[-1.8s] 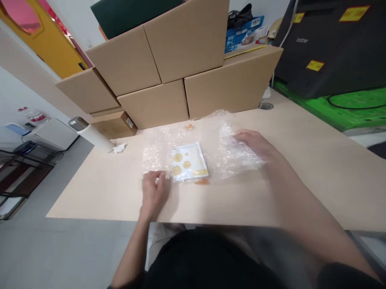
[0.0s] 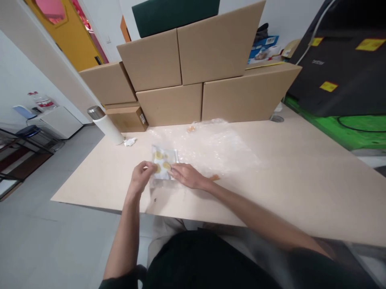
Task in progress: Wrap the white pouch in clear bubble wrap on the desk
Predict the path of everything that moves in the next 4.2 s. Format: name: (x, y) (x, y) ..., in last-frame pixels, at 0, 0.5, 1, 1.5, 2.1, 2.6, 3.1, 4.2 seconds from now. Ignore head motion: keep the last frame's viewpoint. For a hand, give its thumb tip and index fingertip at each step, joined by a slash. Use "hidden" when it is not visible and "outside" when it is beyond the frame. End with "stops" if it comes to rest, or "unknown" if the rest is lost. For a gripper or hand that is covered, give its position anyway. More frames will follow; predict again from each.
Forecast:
white pouch with yellow circles: (165, 163) (195, 160) (194, 159) (227, 151) (225, 149) (226, 176) (205, 159) (204, 160)
clear bubble wrap sheet: (202, 153) (211, 149) (211, 149) (226, 143) (226, 143) (230, 178) (206, 161) (204, 161)
left hand: (157, 165)/(153, 169) (203, 165)/(202, 167) (180, 160)/(172, 156) (241, 161)/(238, 148) (243, 162)/(234, 147) (209, 163)/(205, 143) (191, 147)/(186, 142) (197, 171)/(191, 145)
right hand: (170, 172)/(171, 176) (213, 169)/(210, 168) (196, 163)/(198, 170) (237, 155)/(230, 159) (228, 142)/(238, 146) (235, 149)/(232, 150) (205, 158)/(206, 145) (211, 174)/(211, 150)

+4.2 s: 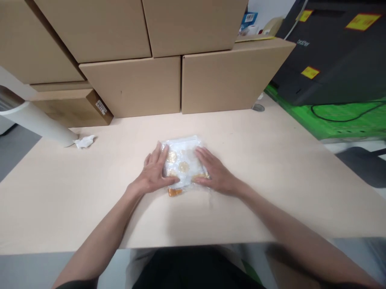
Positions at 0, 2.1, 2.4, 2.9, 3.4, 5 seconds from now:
white pouch with yellow circles: (184, 161) (152, 165) (160, 167) (169, 183) (175, 184) (126, 180)
clear bubble wrap sheet: (184, 164) (183, 164) (187, 166) (186, 173) (189, 172) (171, 171)
left hand: (176, 178)/(167, 144) (128, 179)/(104, 163) (130, 188)/(132, 181) (112, 203)/(108, 197) (154, 187)/(152, 195) (116, 170)/(117, 176)
right hand: (193, 179)/(192, 149) (228, 145)/(229, 138) (238, 139)/(237, 136) unknown

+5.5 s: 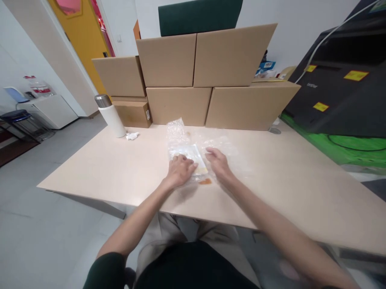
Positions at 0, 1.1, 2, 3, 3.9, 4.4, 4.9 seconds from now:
white pouch with yellow circles: (190, 161) (216, 153) (222, 162) (209, 154) stops
clear bubble wrap sheet: (202, 154) (217, 148) (220, 157) (209, 158) (209, 159) (208, 156) (210, 159)
left hand: (195, 163)/(194, 163) (216, 153)/(214, 144) (215, 146)/(214, 139) unknown
right hand: (204, 154)/(203, 150) (217, 141)/(212, 147) (224, 145)/(225, 147) (218, 167)/(219, 148) (218, 168)/(219, 150) unknown

